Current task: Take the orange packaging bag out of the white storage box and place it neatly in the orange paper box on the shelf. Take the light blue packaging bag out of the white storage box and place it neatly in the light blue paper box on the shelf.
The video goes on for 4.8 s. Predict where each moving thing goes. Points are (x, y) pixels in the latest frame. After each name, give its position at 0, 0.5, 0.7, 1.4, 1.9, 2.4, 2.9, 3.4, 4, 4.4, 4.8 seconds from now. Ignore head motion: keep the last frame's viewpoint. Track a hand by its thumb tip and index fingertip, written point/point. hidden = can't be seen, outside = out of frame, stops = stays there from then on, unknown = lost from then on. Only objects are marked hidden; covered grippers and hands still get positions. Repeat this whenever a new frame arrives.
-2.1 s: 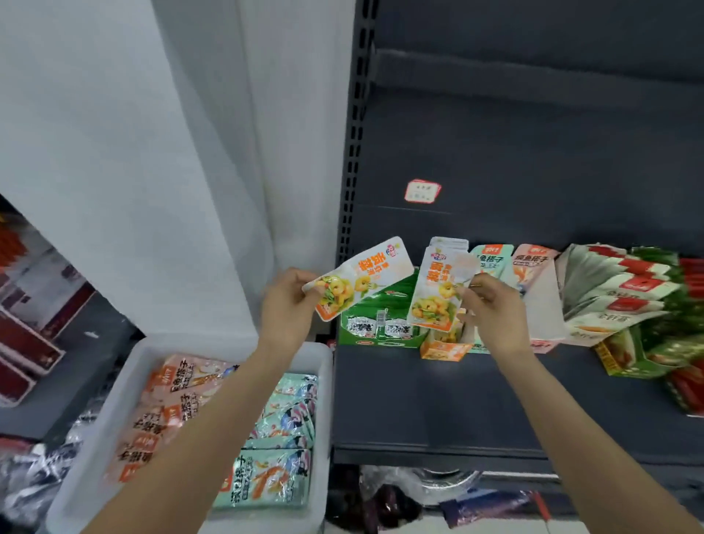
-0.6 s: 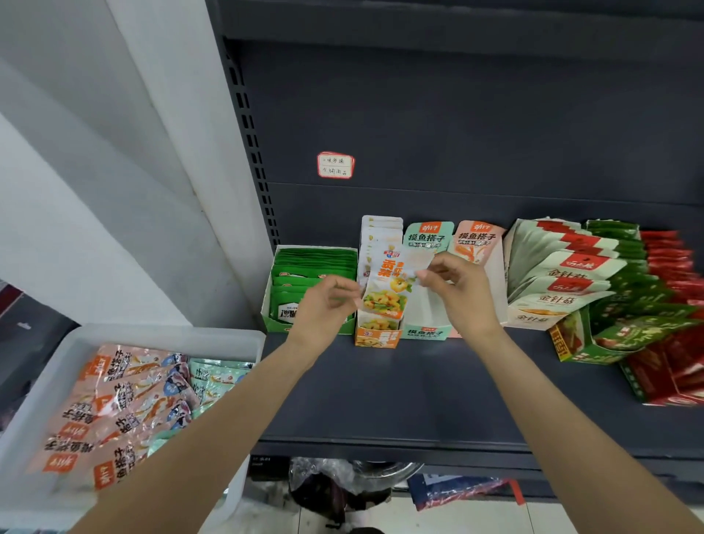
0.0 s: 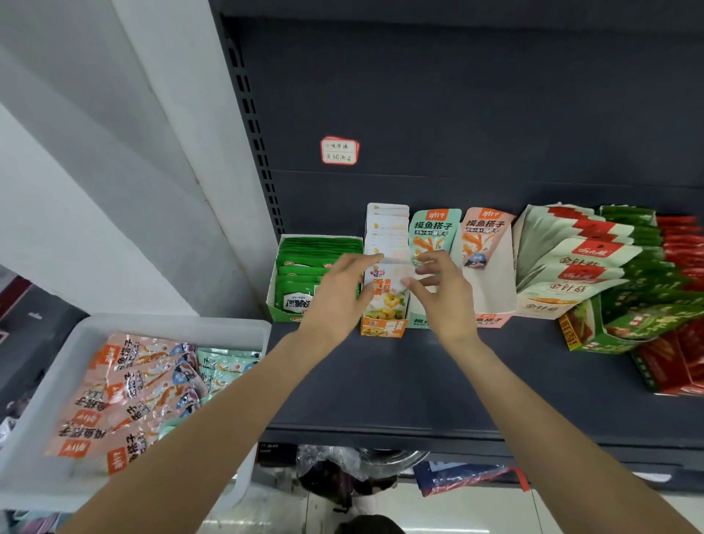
light blue snack bag: (224, 451) (224, 451) (224, 451) (224, 451) (224, 451) (222, 431) (239, 400) (236, 413) (232, 420) (223, 405) (260, 345)
light blue snack bag: hidden hidden hidden hidden hidden (109, 462) (109, 462) (109, 462) (118, 461) (67, 428) (78, 349)
left hand: (372, 283)/(381, 252) (357, 286)/(365, 251) (292, 300)/(295, 278) (119, 417)/(119, 369) (125, 448)/(129, 380) (121, 444)/(132, 385) (148, 434)/(161, 403) (165, 434)/(172, 415) (161, 441)/(149, 435) (131, 384)/(126, 384) (155, 297)/(146, 297)
right hand: (404, 275)/(417, 257) (392, 270)/(392, 249) (317, 291)/(313, 268) (154, 407)/(178, 357) (166, 447)/(180, 384) (182, 429)/(199, 388) (206, 399)/(204, 394) (202, 399)/(211, 372) (194, 405)/(205, 379) (190, 382)/(197, 391) (251, 324)/(247, 324)

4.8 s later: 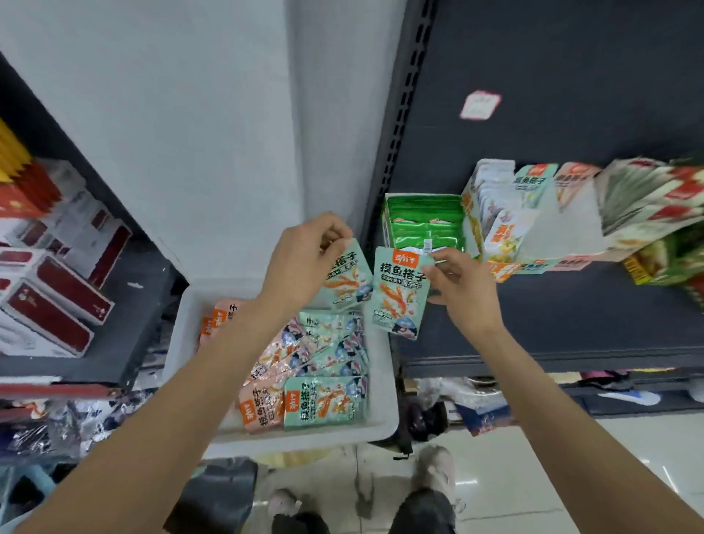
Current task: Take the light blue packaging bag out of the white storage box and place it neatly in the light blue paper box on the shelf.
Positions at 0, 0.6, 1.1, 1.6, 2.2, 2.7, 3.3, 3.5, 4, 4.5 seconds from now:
light blue snack bag: (398, 292) (582, 197) (538, 190) hidden hidden hidden hidden hidden hidden hidden
light blue snack bag: (347, 276) (604, 195) (606, 173) (580, 174) (549, 197) (549, 197) (538, 201) stops
light blue snack bag: (324, 401) (324, 401) (324, 401) (324, 401) (324, 401) (324, 401) (324, 401) (324, 401) (324, 401) (321, 344)
left hand: (350, 240)/(352, 239) (571, 154)/(579, 154) (570, 139)/(577, 138) (559, 143)/(571, 145) (541, 175)/(548, 169) (540, 166)/(533, 156) (381, 248)/(369, 241) (305, 302)/(294, 287) (275, 395)/(252, 347) (275, 383)/(262, 346)
right hand: (427, 264)/(426, 264) (630, 166)/(626, 167) (560, 174)/(551, 171) (571, 189)/(556, 172) (555, 187)/(553, 167) (566, 182)/(565, 160) (425, 230)/(412, 212) (351, 288)/(340, 270) (310, 414)/(303, 340) (313, 343)/(318, 327)

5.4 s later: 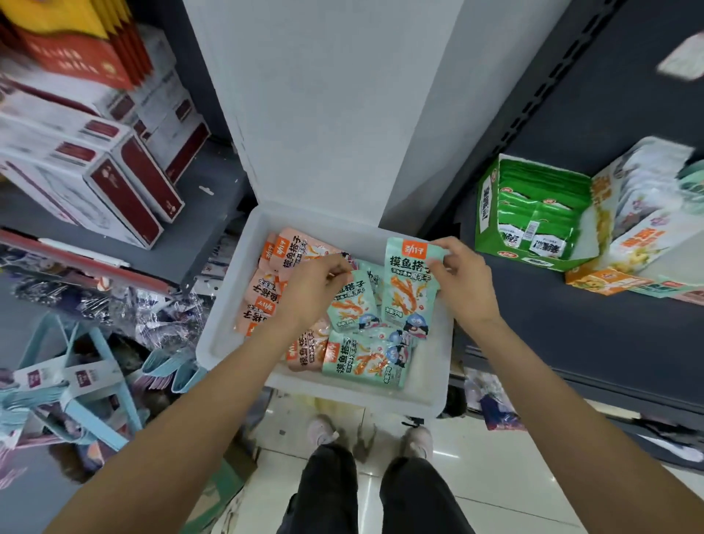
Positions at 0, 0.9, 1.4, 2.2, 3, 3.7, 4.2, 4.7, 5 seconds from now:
light blue snack bag: (409, 286) outside outside (690, 236) hidden hidden hidden hidden hidden
light blue snack bag: (354, 301) outside outside outside (701, 213) stops
light blue snack bag: (368, 359) (368, 359) (368, 359) (368, 359) (368, 359) (368, 359) (368, 359) (380, 309) (393, 310)
left hand: (349, 274)/(351, 272) outside outside outside outside (344, 287)/(332, 254) (318, 336)/(307, 283) (325, 312)/(321, 286) (351, 328)/(350, 297)
right hand: (430, 255)/(425, 252) outside outside outside outside (391, 280)/(386, 249) (348, 367)/(357, 295) (380, 299)/(381, 285) (395, 292)/(391, 291)

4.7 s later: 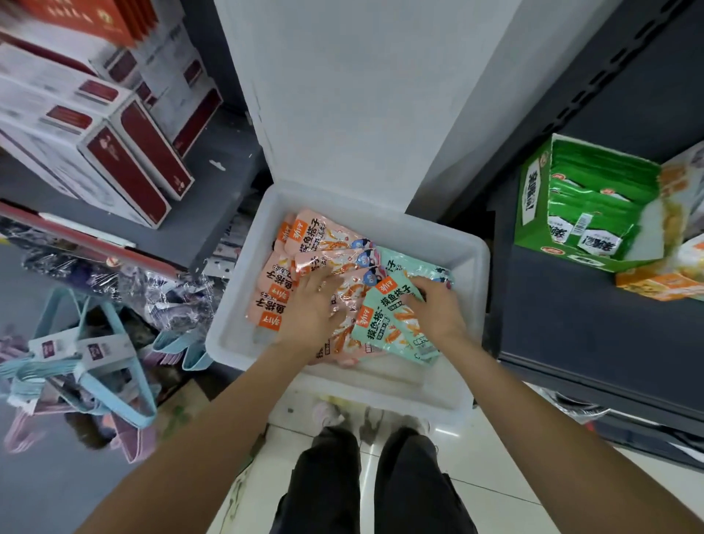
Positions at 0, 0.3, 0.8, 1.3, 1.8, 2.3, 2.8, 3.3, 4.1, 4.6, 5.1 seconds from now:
light blue snack bag: (401, 302) (417, 304) (429, 296) (583, 240) outside outside outside outside hidden hidden hidden
light blue snack bag: (391, 334) (393, 333) (381, 310) (552, 212) outside outside outside outside outside outside outside
left hand: (343, 304)/(340, 275) (370, 322)/(370, 288) (361, 276)/(362, 271) (538, 147)/(559, 145) outside outside outside outside outside outside (542, 230)/(542, 210)
right hand: (404, 293)/(404, 277) (421, 286)/(418, 285) (446, 263)/(444, 283) (667, 199)/(664, 202) outside outside outside outside outside outside (651, 226)/(633, 203)

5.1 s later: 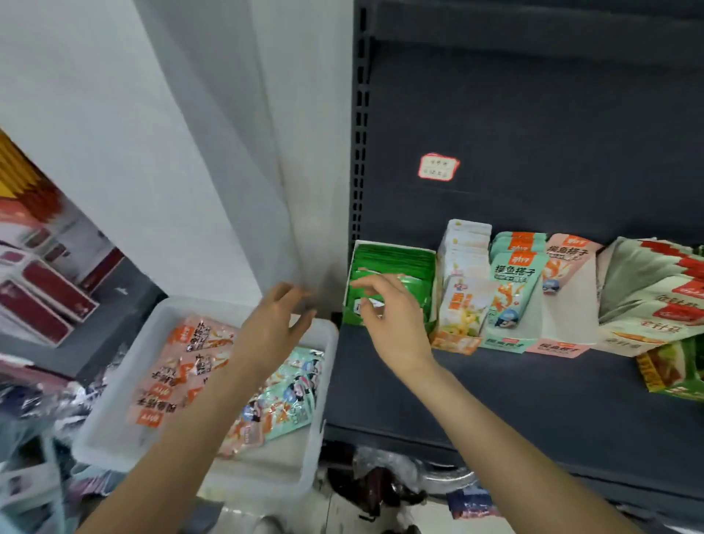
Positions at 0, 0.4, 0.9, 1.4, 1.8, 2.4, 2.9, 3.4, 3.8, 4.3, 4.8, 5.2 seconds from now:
light blue snack bag: (288, 411) (288, 411) (288, 411) (272, 369) (239, 384) (221, 384) (268, 331) (473, 284) (504, 271) (542, 263) (517, 300) (510, 296)
light blue snack bag: hidden hidden hidden hidden (274, 385) (263, 362) (317, 316) (545, 278) (529, 275) (506, 317) hidden hidden
left hand: (311, 311)/(314, 297) (210, 391)/(211, 354) (206, 425)/(206, 362) (218, 374)/(215, 350) (188, 372)/(187, 375) (174, 358)/(176, 358) (231, 294)/(234, 286) (454, 245)/(467, 238) (485, 241)/(489, 237) (522, 229)/(527, 225) (507, 254)/(509, 247) (489, 261)/(485, 245)
right hand: (363, 299)/(348, 285) (250, 388)/(258, 353) (267, 407)/(269, 358) (253, 369)/(253, 370) (270, 404)/(281, 362) (275, 359)/(281, 358) (326, 312)/(330, 286) (575, 275)/(572, 278) (542, 270)/(543, 265) (542, 285)/(538, 279) (531, 285)/(534, 274) (517, 275)/(516, 250)

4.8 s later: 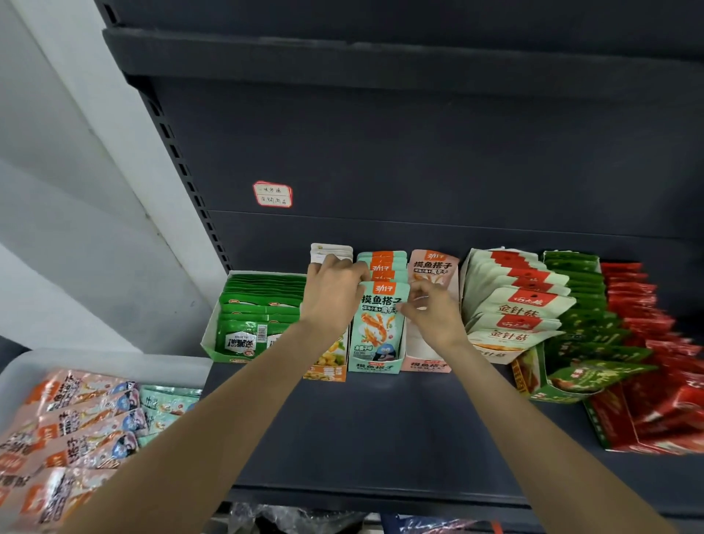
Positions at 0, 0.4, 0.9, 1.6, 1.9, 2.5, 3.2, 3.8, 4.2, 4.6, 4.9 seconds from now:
light blue snack bag: (179, 453) (179, 453) (179, 453) (179, 453) (179, 453) (150, 419) (90, 412) (148, 350) (289, 305) (333, 297) (342, 296)
light blue snack bag: hidden hidden hidden hidden hidden (155, 400) (147, 412) (188, 359) (350, 316) (390, 291) (382, 324)
left hand: (361, 276)/(366, 268) (332, 286)/(331, 270) (142, 366)/(147, 350) (99, 467)/(111, 398) (92, 475)/(97, 401) (78, 414)/(90, 398) (32, 397)/(45, 393) (85, 318)/(103, 318) (250, 262)/(265, 266) (306, 254)/(318, 257) (319, 260)/(327, 260)
right hand: (394, 304)/(399, 292) (365, 297)/(365, 272) (174, 355)/(170, 336) (138, 462)/(154, 403) (149, 457)/(158, 395) (132, 419)/(138, 412) (152, 401)/(163, 390) (188, 357)/(208, 288) (360, 294)/(369, 269) (408, 275)/(415, 259) (394, 299)/(390, 289)

